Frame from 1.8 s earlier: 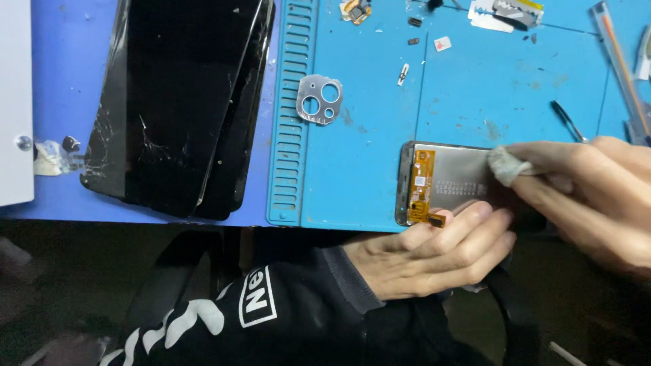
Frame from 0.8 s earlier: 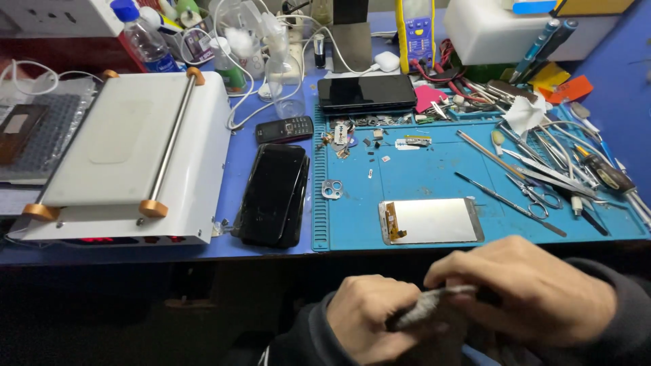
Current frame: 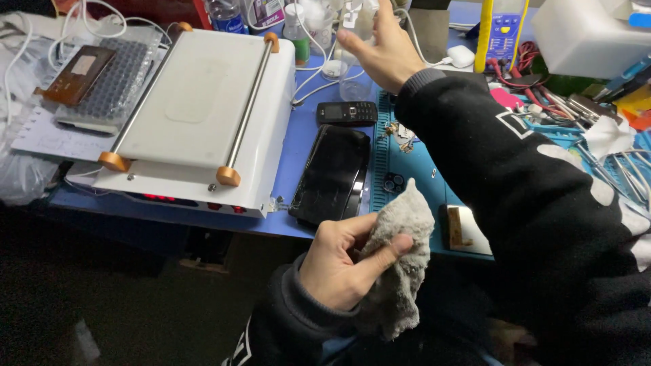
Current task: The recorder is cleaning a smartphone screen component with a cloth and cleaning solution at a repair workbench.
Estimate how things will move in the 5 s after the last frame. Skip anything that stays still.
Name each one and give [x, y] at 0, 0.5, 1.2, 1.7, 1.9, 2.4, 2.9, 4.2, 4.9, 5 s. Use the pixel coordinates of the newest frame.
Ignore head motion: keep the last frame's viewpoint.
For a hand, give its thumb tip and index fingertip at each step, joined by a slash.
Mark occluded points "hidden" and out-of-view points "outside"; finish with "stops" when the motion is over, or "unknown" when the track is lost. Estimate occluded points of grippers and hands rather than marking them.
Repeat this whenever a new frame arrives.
grey-white cleaning cloth: [401, 254] [370, 247] [386, 260] [369, 256] [369, 256] [370, 244] [408, 259] [536, 294] [510, 222] [492, 210]
clear plastic spray bottle: [356, 59] [482, 211] [466, 279] [410, 65] [368, 59] [358, 67] hidden hidden hidden hidden
left hand: [410, 245]/[415, 234] [362, 206]/[388, 196] [388, 222]/[408, 205] [377, 220]/[392, 205] [377, 222]/[390, 206] [376, 212]/[390, 198] [413, 238]/[418, 228] [524, 308]/[505, 304] [466, 219]/[462, 200] [457, 219]/[460, 202]
right hand: [345, 37]/outside [503, 175]/[463, 162] [479, 245]/[440, 260] [471, 32]/[460, 41] [393, 17]/[390, 33] [395, 50]/[400, 53] [446, 237]/[441, 234] [535, 302]/[534, 293] [527, 235]/[507, 217] [509, 226]/[489, 209]

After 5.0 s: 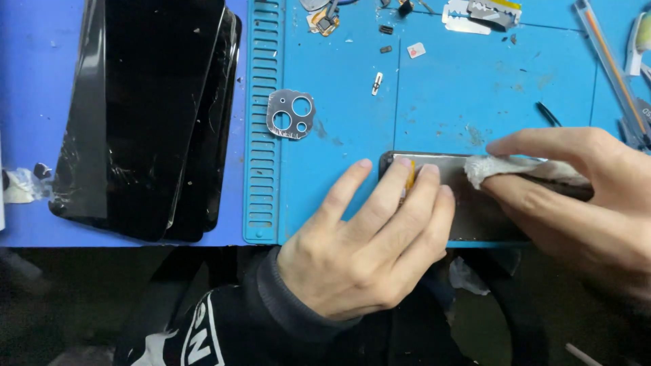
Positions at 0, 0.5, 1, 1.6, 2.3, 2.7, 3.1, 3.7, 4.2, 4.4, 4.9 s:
grey-white cleaning cloth: [496, 170] [460, 164] [472, 163] [477, 164] [462, 156] [479, 158] [463, 158] [466, 158] [479, 159] [461, 158] [465, 157]
left hand: [433, 231]/[447, 188] [417, 209]/[423, 179] [422, 212]/[417, 185] [419, 206]/[413, 190] [416, 204]/[412, 189] [418, 204]/[414, 189] [417, 208]/[418, 186] [420, 199]/[414, 190] [423, 209]/[421, 187] [429, 208]/[422, 187] [425, 206]/[416, 191]
right hand: [514, 203]/[491, 172] [490, 200]/[451, 167] [501, 188]/[460, 162] [516, 208]/[466, 159] [503, 189]/[461, 155] [514, 205]/[470, 159] [502, 191]/[461, 156] [504, 203]/[470, 158] [508, 195]/[467, 153] [482, 194]/[453, 169] [501, 194]/[465, 150]

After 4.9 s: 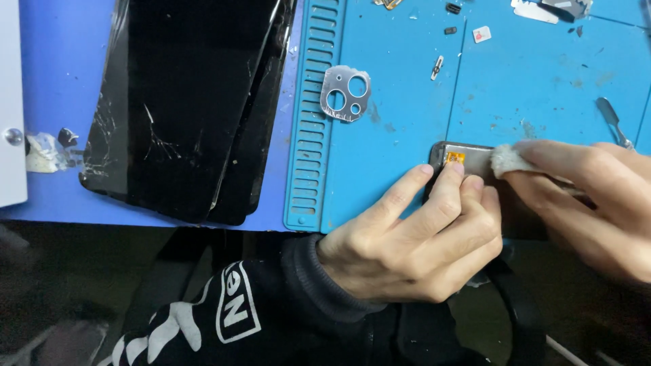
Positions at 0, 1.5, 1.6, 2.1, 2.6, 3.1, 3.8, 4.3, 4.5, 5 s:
grey-white cleaning cloth: [510, 162] [484, 163] [499, 166] [492, 164] [480, 164] [469, 162] [484, 165] [484, 164] [476, 165] [469, 166]
left hand: [477, 218]/[467, 199] [470, 224]/[463, 202] [460, 215]/[460, 199] [470, 226]/[454, 207] [469, 229]/[460, 206] [471, 229]/[465, 206] [461, 229]/[458, 208] [465, 230]/[452, 212] [468, 231]/[457, 210] [466, 230]/[457, 210]
right hand: [543, 204]/[513, 154] [517, 204]/[480, 168] [527, 206]/[501, 165] [520, 209]/[491, 169] [515, 207]/[481, 173] [511, 193]/[480, 164] [516, 204]/[488, 166] [521, 210]/[487, 165] [510, 209]/[475, 167] [515, 213]/[477, 167]

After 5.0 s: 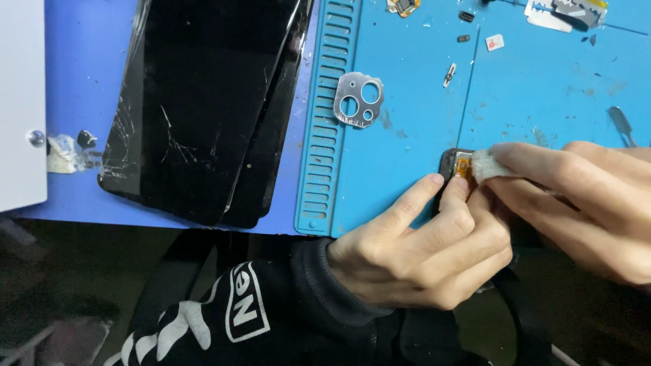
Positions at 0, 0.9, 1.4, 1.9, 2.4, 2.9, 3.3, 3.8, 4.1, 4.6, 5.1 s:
grey-white cleaning cloth: [489, 167] [503, 167] [490, 164] [490, 166] [492, 167] [502, 173] [493, 167] [495, 166] [478, 164] stops
left hand: [488, 232]/[479, 212] [485, 231]/[474, 207] [485, 235]/[474, 214] [488, 233]/[474, 214] [486, 231]/[478, 211] [486, 235]/[473, 211] [480, 231]/[482, 207] [485, 230]/[475, 206] [484, 234]/[466, 215] [486, 239]/[460, 224] [486, 236]/[457, 227]
right hand: [534, 217]/[498, 169] [533, 214]/[501, 171] [526, 207]/[495, 168] [533, 210]/[502, 166] [532, 204]/[505, 164] [531, 209]/[506, 170] [523, 213]/[494, 174] [533, 206]/[510, 165] [523, 201]/[494, 167] [522, 202]/[491, 161] [518, 196]/[488, 162]

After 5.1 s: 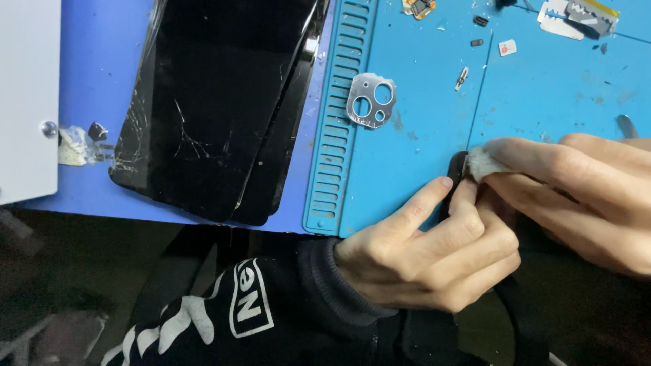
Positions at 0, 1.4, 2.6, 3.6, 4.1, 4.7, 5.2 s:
grey-white cleaning cloth: [483, 165] [478, 166] [498, 172] [488, 175] [482, 175] [494, 180] [489, 176]
left hand: [495, 238]/[465, 228] [497, 236]/[493, 216] [498, 243]/[487, 224] [492, 241]/[480, 223] stops
right hand: [527, 198]/[497, 162] [526, 207]/[492, 168] [538, 203]/[499, 169] [543, 213]/[495, 177] [544, 212]/[492, 178] [535, 215]/[498, 179] [536, 214]/[492, 178]

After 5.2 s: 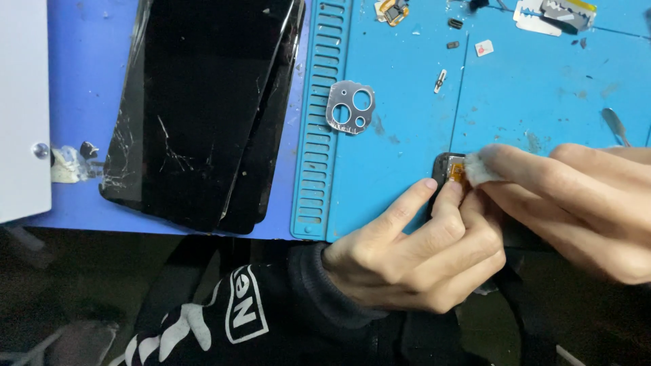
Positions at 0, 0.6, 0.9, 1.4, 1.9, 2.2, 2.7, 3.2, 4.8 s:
grey-white cleaning cloth: [480, 170] [485, 176] [486, 177] [494, 183] [496, 177] [495, 179] [492, 177] [540, 186] hidden
left hand: [479, 237]/[466, 218] [480, 239]/[463, 221] [481, 236]/[466, 219] [478, 233]/[470, 209] [478, 233]/[487, 209] [491, 235]/[495, 208] [489, 232]/[506, 205] [495, 230]/[508, 210] [484, 233]/[511, 214]
right hand: [529, 206]/[482, 171] [530, 209]/[490, 170] [533, 217]/[495, 178] [543, 215]/[503, 182] [557, 226]/[503, 181] [541, 211]/[506, 178] [540, 210]/[515, 180] [582, 222]/[551, 185] unknown

